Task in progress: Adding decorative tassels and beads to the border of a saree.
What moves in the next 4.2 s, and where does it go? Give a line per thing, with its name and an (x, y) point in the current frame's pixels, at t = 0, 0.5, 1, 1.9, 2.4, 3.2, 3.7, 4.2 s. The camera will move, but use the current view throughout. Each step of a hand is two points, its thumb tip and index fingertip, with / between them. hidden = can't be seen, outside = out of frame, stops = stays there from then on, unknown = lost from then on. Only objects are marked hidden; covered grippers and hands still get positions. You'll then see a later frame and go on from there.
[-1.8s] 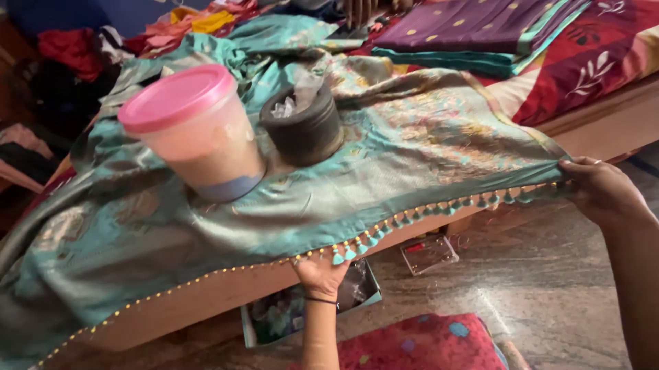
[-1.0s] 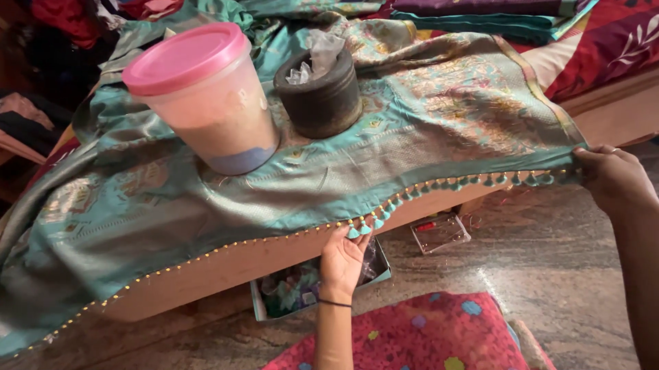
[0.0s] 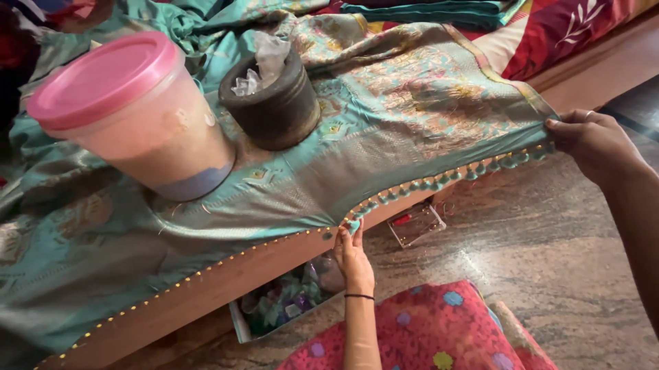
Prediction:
teal and gold saree with beaded tassel border: (270, 192) (271, 189) (269, 197) (263, 184) (262, 184) (253, 186) (250, 188) (247, 190)
left hand: (341, 229)/(352, 221) (348, 224)/(348, 215) (346, 225)/(345, 216) (318, 228)/(323, 223) (318, 258)/(318, 252) (317, 264)/(323, 243) (312, 246)/(315, 245) (318, 246)/(311, 248)
right hand: (553, 120)/(549, 123) (556, 121)/(551, 124) (551, 131)/(548, 132) (381, 270)/(382, 264) (324, 247)/(317, 251) (325, 251)/(321, 250) (333, 250)/(333, 249) (335, 254)/(335, 251)

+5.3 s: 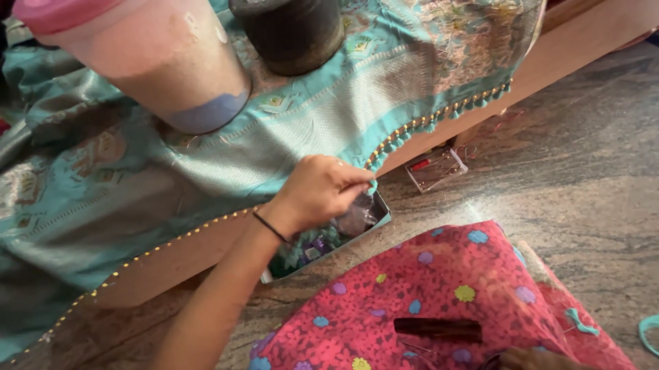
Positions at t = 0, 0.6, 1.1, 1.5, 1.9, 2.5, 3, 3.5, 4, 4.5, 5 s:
large black-handled scissors: (492, 363) (428, 221) (402, 186) (398, 184) (401, 184) (410, 184) (409, 183) (410, 185) (411, 185) (413, 185) (419, 197)
left hand: (364, 188)/(373, 179) (332, 167)/(340, 167) (323, 172)/(332, 169) (321, 172)/(331, 171) (322, 174)/(332, 173) (319, 171)/(328, 165) (318, 172)/(327, 170) (316, 175)/(324, 170) (319, 178)/(327, 175) stops
right hand: outside (452, 275)/(468, 258) (420, 238)/(445, 209) (417, 233)/(439, 210) (425, 229)/(446, 209) (432, 228)/(453, 204) (433, 224)/(453, 205) (439, 230)/(452, 205) (435, 223)/(450, 202) (439, 219)/(446, 203) (440, 257)/(451, 227)

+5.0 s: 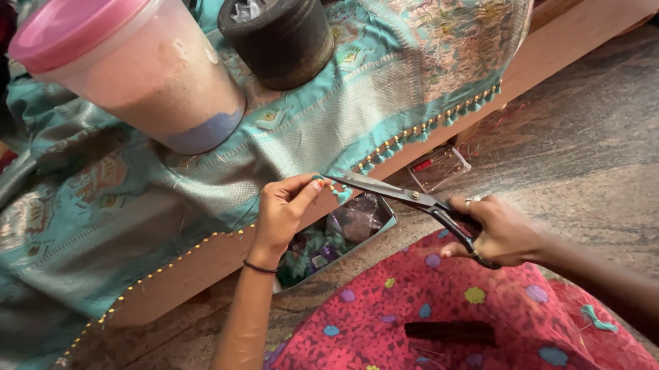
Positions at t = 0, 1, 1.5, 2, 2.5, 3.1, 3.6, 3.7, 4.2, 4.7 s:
large black-handled scissors: (416, 197) (406, 201) (411, 203) (416, 205) (412, 204) (385, 210) (460, 334) outside outside outside
left hand: (318, 183)/(327, 181) (316, 189)/(323, 189) (317, 188)/(324, 188) (318, 190)/(323, 189) (314, 191)/(322, 189) (313, 195)/(318, 194) (341, 216)/(321, 203) (321, 209)/(313, 196) (329, 207)/(322, 197) (341, 212)/(311, 201)
right hand: (442, 256)/(452, 225) (428, 253)/(451, 233) (433, 242)/(448, 229) (435, 247)/(454, 228) (438, 238)/(448, 223) (430, 238)/(437, 214) (509, 346)/(496, 314) outside/(510, 342) (491, 369)/(492, 364) (336, 211)/(330, 222)

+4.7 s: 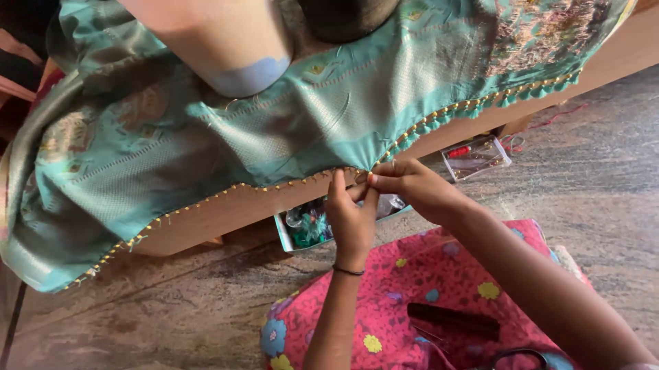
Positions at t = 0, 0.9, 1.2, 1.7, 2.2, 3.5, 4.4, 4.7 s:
teal and gold saree with beaded tassel border: (319, 101) (314, 99) (310, 98) (309, 91) (303, 95) (317, 94) stops
large black-handled scissors: (505, 362) hidden hidden hidden (466, 221) (451, 153) (444, 163) (445, 162)
left hand: (377, 181)/(348, 165) (385, 182)/(391, 171) (381, 183)/(395, 169) (381, 162)/(389, 151) (357, 147)/(365, 137) (346, 136)/(354, 136) (351, 146)/(358, 149) (351, 148)/(358, 152)
right hand: (373, 179)/(364, 189) (393, 187)/(387, 197) (403, 206)/(397, 220) (500, 322)/(507, 333) (492, 275)/(506, 260) (465, 233)/(488, 206) (460, 229)/(482, 213) (463, 225)/(480, 210)

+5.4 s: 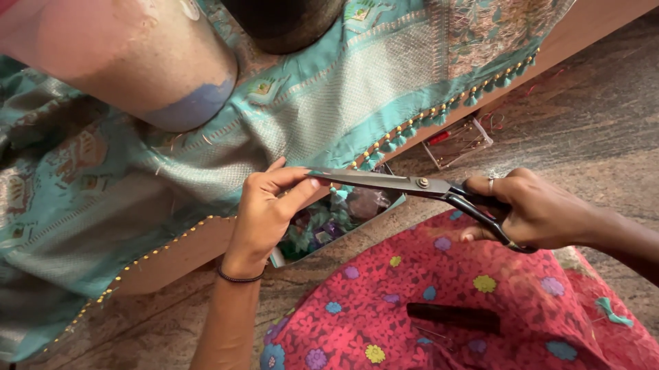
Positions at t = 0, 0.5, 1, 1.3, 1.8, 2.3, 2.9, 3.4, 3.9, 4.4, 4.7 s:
teal and gold saree with beaded tassel border: (277, 122) (272, 122) (274, 123) (276, 124) (271, 126) (270, 125) (273, 126) (272, 126) (271, 126) (273, 117) (258, 110)
large black-handled scissors: (423, 184) (424, 182) (431, 178) (424, 181) (423, 183) (425, 182) (424, 187) (421, 184) (418, 183) (487, 230) (466, 361)
left hand: (316, 181)/(323, 183) (316, 181)/(326, 182) (315, 182)/(325, 183) (316, 184)/(328, 185) (319, 185)/(328, 188) (319, 184)/(327, 186) (313, 188)/(323, 188) (315, 186)/(324, 191) (314, 185)/(326, 188) (360, 267)/(361, 240) (317, 174)/(322, 157)
right hand: (457, 241)/(474, 212) (463, 225)/(473, 211) (474, 241)/(482, 208) (462, 235)/(472, 209) (463, 233)/(471, 207) (469, 219)/(470, 208) (462, 241)/(477, 206) (464, 227)/(467, 214) (457, 236)/(471, 212) (491, 274)/(503, 254) outside/(498, 361)

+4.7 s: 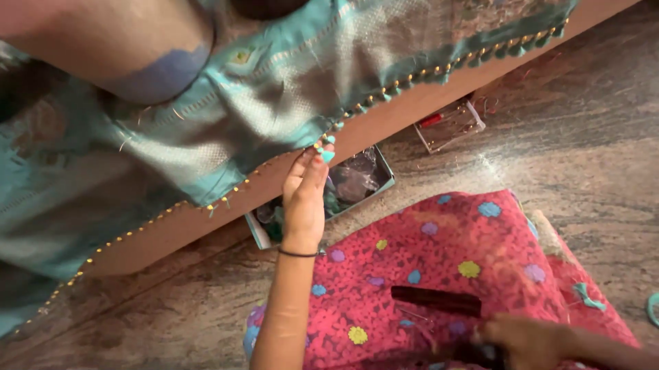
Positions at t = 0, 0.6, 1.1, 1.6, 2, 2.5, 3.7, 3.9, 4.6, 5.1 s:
large black-handled scissors: (458, 353) (437, 292) (459, 201) (450, 177) (454, 172) (460, 184) (450, 180) (448, 178) (475, 196) (472, 235)
left hand: (316, 163)/(321, 145) (325, 168)/(320, 156) (306, 194)/(301, 177) (313, 193)/(310, 180) (319, 192)/(318, 179) (317, 191)/(317, 182) (315, 193)/(316, 183) (317, 192)/(318, 182) (326, 188)/(326, 177) (322, 162)/(319, 151)
right hand: (500, 367)/(490, 353) (487, 325)/(484, 293) (502, 234)/(487, 211) (493, 209)/(492, 185) (492, 205)/(484, 182) (502, 222)/(494, 198) (492, 213)/(495, 189) (492, 213)/(500, 186) (502, 229)/(496, 209) (519, 268)/(523, 242)

